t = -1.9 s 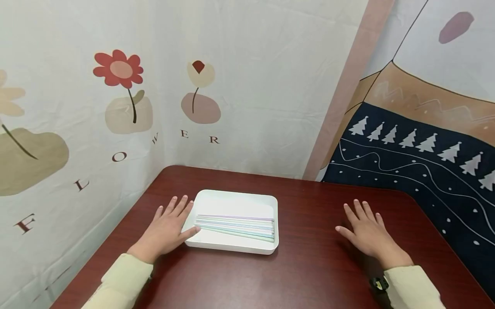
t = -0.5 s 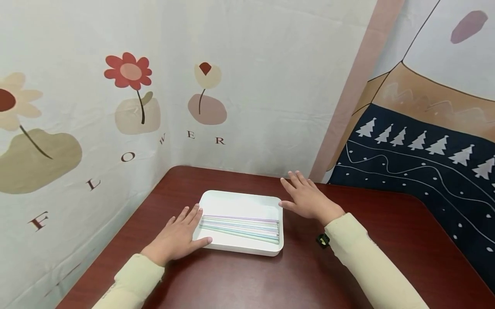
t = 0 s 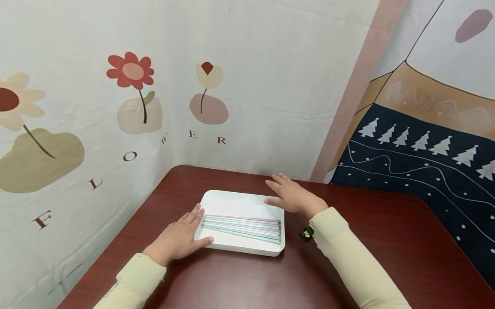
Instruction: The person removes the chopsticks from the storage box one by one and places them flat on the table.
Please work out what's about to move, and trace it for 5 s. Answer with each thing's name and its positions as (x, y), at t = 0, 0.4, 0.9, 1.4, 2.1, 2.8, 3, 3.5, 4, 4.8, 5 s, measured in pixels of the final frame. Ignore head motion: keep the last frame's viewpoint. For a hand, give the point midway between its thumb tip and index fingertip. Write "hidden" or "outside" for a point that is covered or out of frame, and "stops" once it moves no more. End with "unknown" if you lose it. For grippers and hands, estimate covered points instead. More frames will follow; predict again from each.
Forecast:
right hand: (258, 192) (250, 191) (244, 197) (241, 203) (235, 212) (234, 217) (235, 217) (235, 217) (234, 217) (235, 211) (235, 210)

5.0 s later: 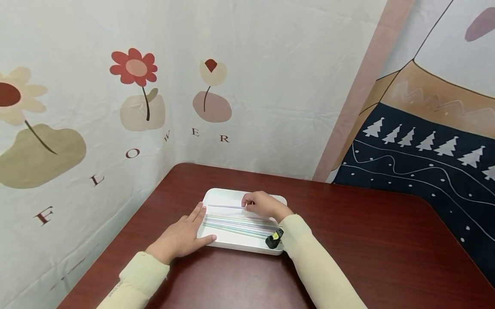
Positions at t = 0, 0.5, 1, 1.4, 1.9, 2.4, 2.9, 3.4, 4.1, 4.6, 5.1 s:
purple chopstick: (246, 208) (250, 201) (277, 200) (300, 203) (324, 209) (335, 214) stops
right hand: (237, 209) (243, 202) (270, 201) (294, 205) (317, 210) (327, 216) (328, 217) (327, 218) (319, 210) (283, 198) (249, 205)

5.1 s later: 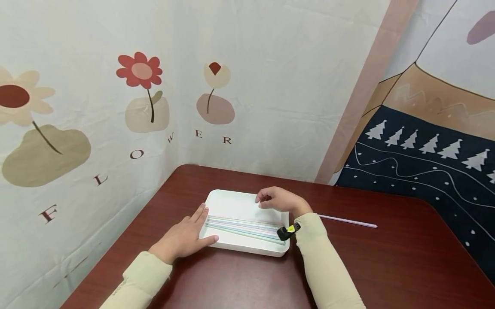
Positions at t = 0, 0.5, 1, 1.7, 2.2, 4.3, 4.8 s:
pink chopstick: (246, 221) (246, 221) (246, 220) (246, 217) (245, 215) (276, 200) (311, 205)
right hand: (252, 206) (237, 215) (236, 219) (237, 216) (236, 216) (269, 202) (305, 207)

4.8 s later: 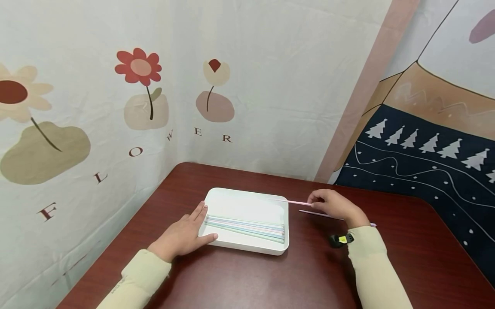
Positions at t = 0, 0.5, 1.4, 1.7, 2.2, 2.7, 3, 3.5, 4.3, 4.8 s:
pink chopstick: (311, 204) (336, 215) (336, 222) stops
right hand: (304, 206) (327, 216) (328, 223) (327, 223) (327, 221) (301, 205) (279, 202) (253, 206) (237, 220) (236, 222)

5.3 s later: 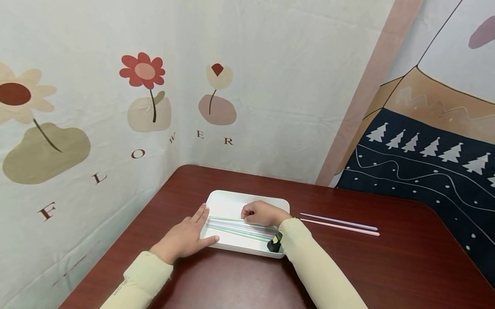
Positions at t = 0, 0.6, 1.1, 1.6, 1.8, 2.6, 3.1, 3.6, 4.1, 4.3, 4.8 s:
pale green chopstick: (245, 221) (245, 220) (246, 217) (247, 214) (248, 213) (270, 210) (300, 211) (328, 221) (339, 227) stops
right hand: (238, 222) (237, 222) (239, 218) (240, 215) (241, 214) (264, 210) (295, 214) (322, 223) (332, 229) (333, 229) (332, 233)

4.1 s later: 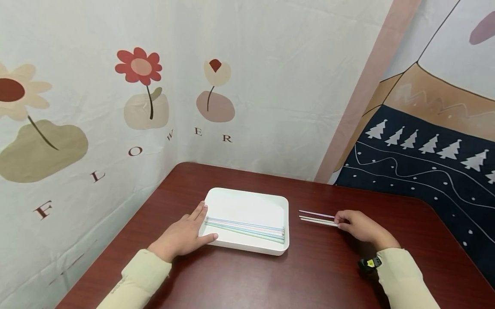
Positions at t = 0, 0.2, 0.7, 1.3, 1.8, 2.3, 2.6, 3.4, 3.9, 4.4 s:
right hand: (331, 226) (332, 227) (331, 230) (331, 231) (322, 218) (294, 210) (275, 208) (239, 214) (233, 218) (232, 223)

